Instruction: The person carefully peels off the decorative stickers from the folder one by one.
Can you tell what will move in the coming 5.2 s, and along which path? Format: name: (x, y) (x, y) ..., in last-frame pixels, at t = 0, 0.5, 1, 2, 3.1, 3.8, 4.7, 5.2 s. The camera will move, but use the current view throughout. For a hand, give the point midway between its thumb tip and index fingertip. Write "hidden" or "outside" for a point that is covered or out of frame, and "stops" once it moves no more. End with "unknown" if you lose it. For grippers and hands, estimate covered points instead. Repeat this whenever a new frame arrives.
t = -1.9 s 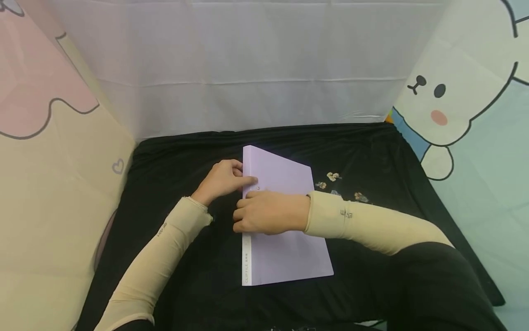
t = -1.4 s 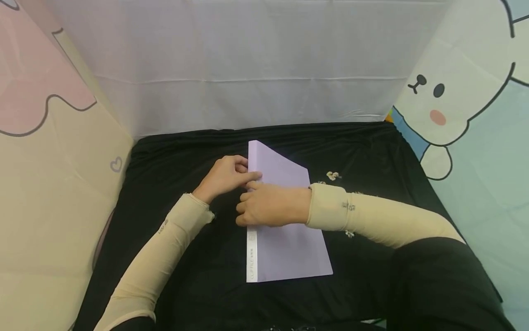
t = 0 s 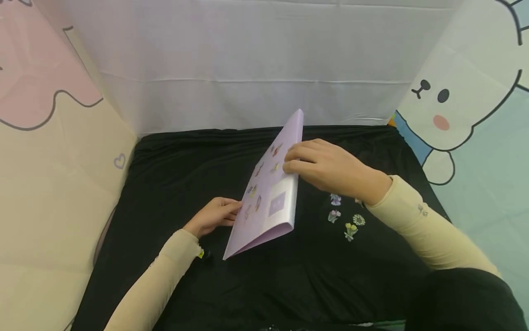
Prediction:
lavender folder: (265, 191) (263, 200) (269, 207) stops
orange and purple flower sticker: (260, 168) (260, 168) (260, 168) (260, 168) hidden hidden hidden (222, 186)
left hand: (243, 206) (223, 201) (227, 210) (230, 199) (254, 184) (253, 184) (253, 184) (215, 184)
right hand: (291, 173) (305, 193) (306, 202) (298, 201) stops

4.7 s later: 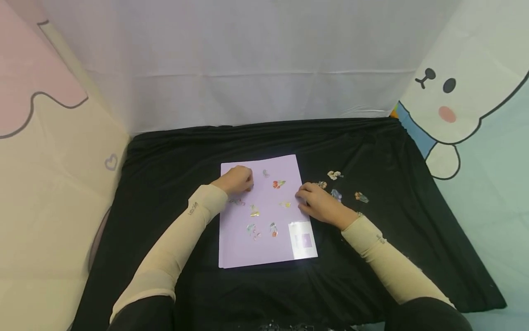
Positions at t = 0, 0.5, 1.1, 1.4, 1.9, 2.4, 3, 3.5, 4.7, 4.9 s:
orange and purple flower sticker: hidden (214, 190) (189, 197) stops
yellow bouquet sticker: (255, 211) (255, 211) (255, 211) (255, 211) (255, 211) (255, 213) (254, 212) (224, 209) (204, 213) (204, 213)
left hand: (249, 183) (210, 184) (179, 191) (192, 191) (238, 199) (250, 206) (248, 207) (217, 205) (197, 205) (209, 199)

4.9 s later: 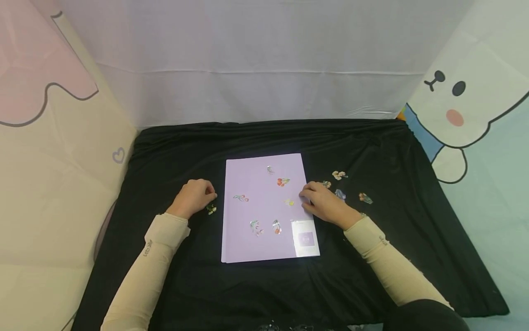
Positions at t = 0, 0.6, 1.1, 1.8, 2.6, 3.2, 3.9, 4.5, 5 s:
red and orange bouquet sticker: (283, 182) (283, 182) hidden hidden hidden (212, 177) stops
left hand: (214, 195) (275, 179) (287, 179) (287, 180) (253, 170) (204, 171) (214, 173) (255, 166) (269, 167)

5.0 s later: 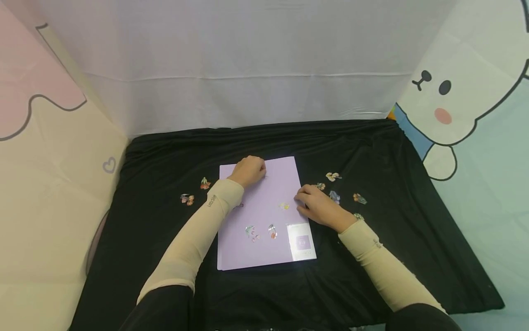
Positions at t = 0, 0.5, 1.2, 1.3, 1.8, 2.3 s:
small pale purple flower sticker: (265, 175) (265, 176) (266, 177) (265, 177) (227, 175) (199, 188)
left hand: (262, 171) (261, 172) (260, 173) (259, 172) (223, 171) (189, 186)

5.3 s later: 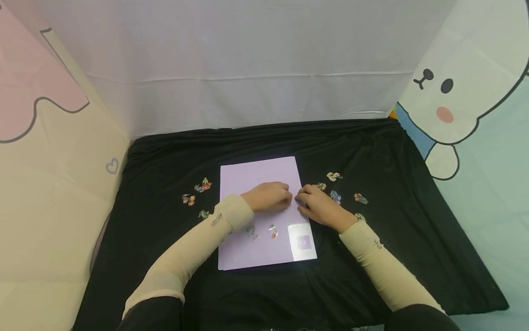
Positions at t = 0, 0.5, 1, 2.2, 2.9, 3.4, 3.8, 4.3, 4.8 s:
small yellow flower sticker: (264, 202) (252, 200) (191, 214) hidden hidden hidden hidden hidden (185, 228)
pink flower sprig sticker: (237, 203) (237, 203) (237, 203) (237, 203) (238, 204) (238, 204) (239, 204) (224, 203) (173, 216)
left hand: (287, 204) (252, 196) (190, 211) (225, 199) (228, 200) (227, 201) (228, 203) (213, 207) (157, 221)

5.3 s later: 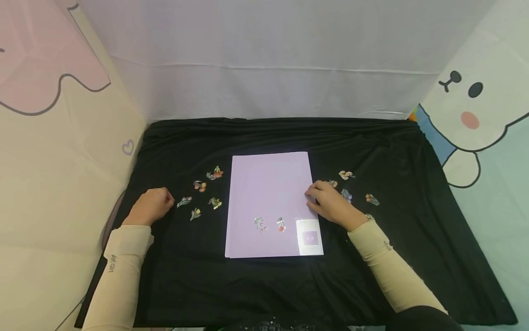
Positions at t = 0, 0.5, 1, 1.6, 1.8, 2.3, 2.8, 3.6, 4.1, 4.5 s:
orange tulip sticker: (281, 224) (281, 224) (281, 224) (283, 227) (282, 225) (230, 224) (219, 225) stops
left hand: (170, 200) (222, 201) (268, 212) (278, 219) (277, 218) (228, 218) (205, 220) (247, 219) unknown

